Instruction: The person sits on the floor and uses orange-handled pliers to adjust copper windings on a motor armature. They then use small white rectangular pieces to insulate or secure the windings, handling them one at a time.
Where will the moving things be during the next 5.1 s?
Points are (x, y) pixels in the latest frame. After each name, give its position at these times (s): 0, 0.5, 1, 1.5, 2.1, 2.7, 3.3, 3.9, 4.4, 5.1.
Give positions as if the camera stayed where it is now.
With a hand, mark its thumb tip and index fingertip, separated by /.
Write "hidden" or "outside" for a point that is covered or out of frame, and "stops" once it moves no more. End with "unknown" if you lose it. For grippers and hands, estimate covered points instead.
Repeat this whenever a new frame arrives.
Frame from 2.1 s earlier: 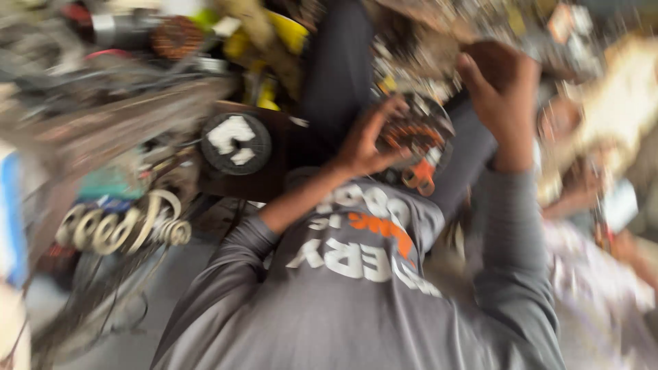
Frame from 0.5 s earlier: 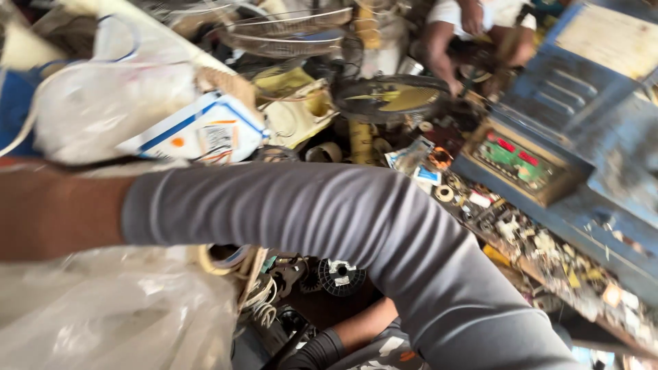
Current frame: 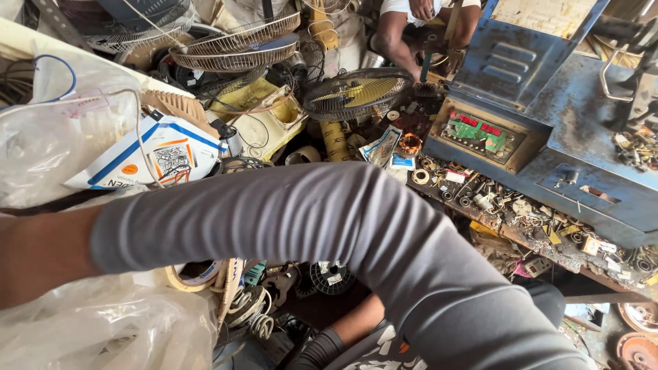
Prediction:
bunch of white insulation pieces: hidden hidden hidden (349, 226) (418, 284) stops
left hand: (413, 230)/(436, 237) (412, 233)/(432, 239) (414, 226)/(432, 230) (389, 227)/(400, 222) (385, 243)/(396, 236) (417, 284)/(416, 279) (419, 293)/(419, 287) (420, 305)/(420, 296) (424, 306)/(429, 297) (420, 285)/(422, 283)
right hand: (39, 238)/(34, 231) (74, 214)/(73, 203) (113, 216)/(115, 201) (353, 232)/(352, 216) (416, 293)/(422, 279) (450, 303)/(449, 295) (431, 303)/(441, 295) (428, 309)/(435, 305) (430, 305)/(431, 304) (429, 286)/(429, 286)

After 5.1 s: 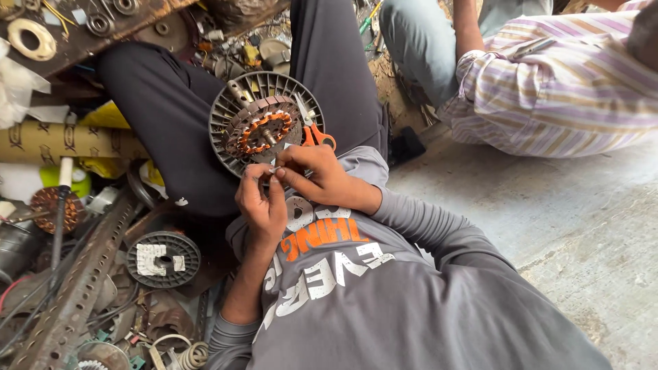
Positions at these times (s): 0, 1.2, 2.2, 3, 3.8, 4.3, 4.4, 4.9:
copper-wound motor armature: (263, 128) (256, 124) (249, 136) (242, 137) (249, 133) stops
small white insulation piece: (275, 169) (279, 132) hidden hidden hidden hidden hidden hidden
small white insulation piece: hidden hidden hidden hidden (289, 173) (267, 170) (263, 159) hidden
left hand: (274, 175)/(273, 170) (243, 149)/(229, 131) (259, 148)/(218, 131) (248, 159)/(212, 145) (289, 180)/(283, 188) (268, 177)/(266, 184) (250, 162)/(251, 163) (245, 146)/(232, 118)
right hand: (281, 172)/(280, 169) (278, 138)/(284, 131) (256, 141)/(268, 117) (297, 156)/(293, 147) (297, 173)/(301, 175) (277, 183)/(274, 169) (270, 162)/(272, 151) (262, 146)/(269, 131)

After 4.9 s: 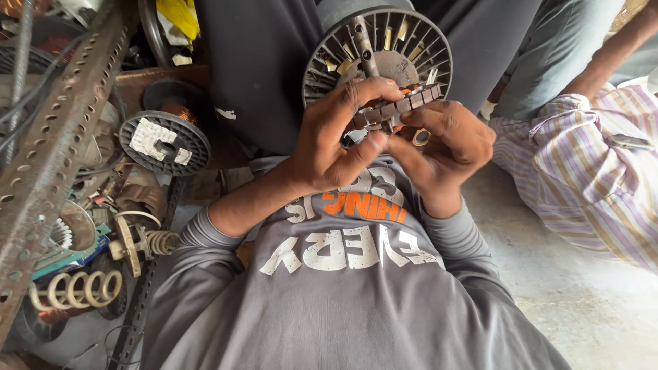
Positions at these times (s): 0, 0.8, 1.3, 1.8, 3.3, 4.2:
small white insulation piece: hidden hidden hidden (394, 172) (394, 116) hidden
left hand: (382, 132)/(389, 85) (371, 122)/(353, 104) (346, 172)/(334, 156) (389, 176)/(390, 169) (372, 124)/(387, 82) (371, 125)/(354, 107)
right hand: (388, 132)/(411, 121) (417, 116)/(439, 100) (397, 149)/(389, 141) (404, 178)/(405, 165) (381, 119)/(407, 116) (394, 143)/(400, 132)

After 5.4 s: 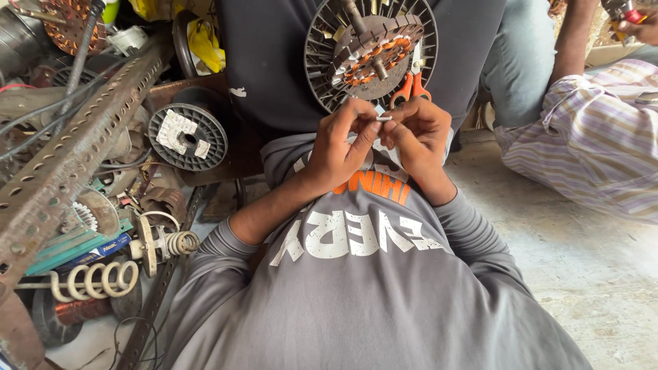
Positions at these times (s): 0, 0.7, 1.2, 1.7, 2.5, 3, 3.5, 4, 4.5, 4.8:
copper-wound motor armature: (376, 52) (376, 52) (376, 52) (370, 49) (363, 59) (364, 47) (383, 61) stops
small white insulation piece: (383, 118) (365, 116) (360, 100) hidden hidden hidden hidden hidden hidden hidden
left hand: (378, 121)/(373, 118) (365, 122)/(355, 129) (359, 102)/(350, 113) (334, 49)/(333, 6) (358, 57)/(333, 12) (347, 56)/(325, 19) (361, 115)/(356, 113) (358, 120)/(353, 128) (348, 121)/(342, 120) (356, 113)/(352, 118)
right hand: (389, 122)/(391, 124) (375, 117)/(376, 120) (363, 118)/(368, 100) (362, 53)/(378, 49) (365, 53)/(378, 27) (376, 116)/(366, 103) (385, 119)/(392, 111) (374, 125)/(371, 122) (364, 131)/(361, 129) (369, 131)/(371, 113)

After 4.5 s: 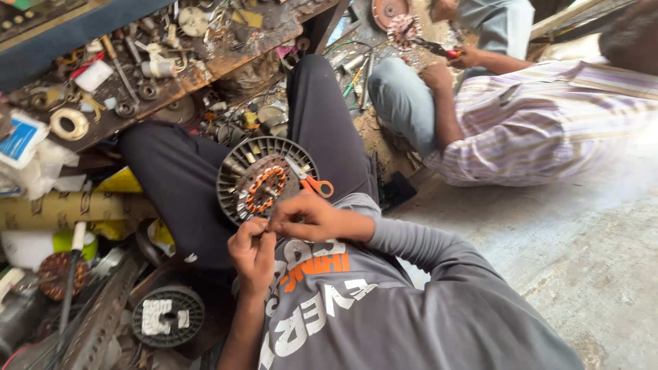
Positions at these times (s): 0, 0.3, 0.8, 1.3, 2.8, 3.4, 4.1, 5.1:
copper-wound motor armature: (264, 188) (264, 188) (245, 170) (239, 174) (253, 182) (253, 182) (253, 182) (249, 175)
left hand: (271, 229)/(265, 231) (271, 221)/(270, 226) (228, 186)/(222, 167) (226, 188)/(221, 169) (248, 235)/(243, 229) (273, 225)/(272, 226) (279, 232)/(278, 235) (221, 185)/(206, 161)
right hand: (279, 231)/(276, 231) (281, 230)/(273, 218) (250, 176)/(257, 173) (240, 182)/(251, 171) (281, 222)/(274, 219) (283, 216)/(282, 213) (287, 226)/(290, 227) (243, 181)/(255, 172)

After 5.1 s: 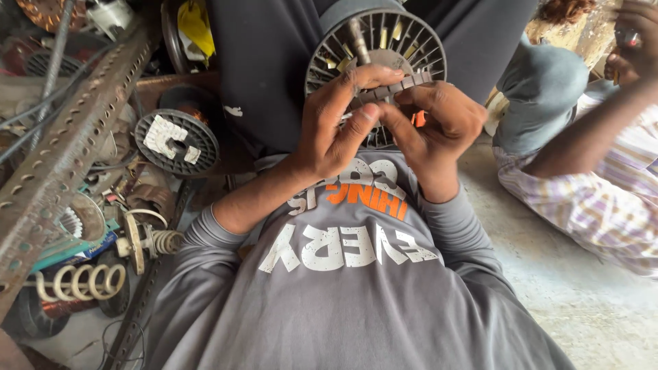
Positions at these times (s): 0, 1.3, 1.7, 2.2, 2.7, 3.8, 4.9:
small white insulation piece: hidden hidden hidden hidden (371, 158) (373, 168) (378, 101)
left hand: (373, 106)/(378, 56) (362, 113)/(343, 90) (316, 143)/(308, 123) (346, 154)/(339, 139) (370, 164)/(364, 155) (368, 171)/(361, 172) (379, 106)/(362, 60)
right hand: (380, 99)/(403, 99) (380, 141)/(382, 131) (361, 151)/(358, 146) (378, 126)/(393, 114) (373, 160)/(376, 154) (375, 169)/(375, 175) (386, 102)/(389, 96)

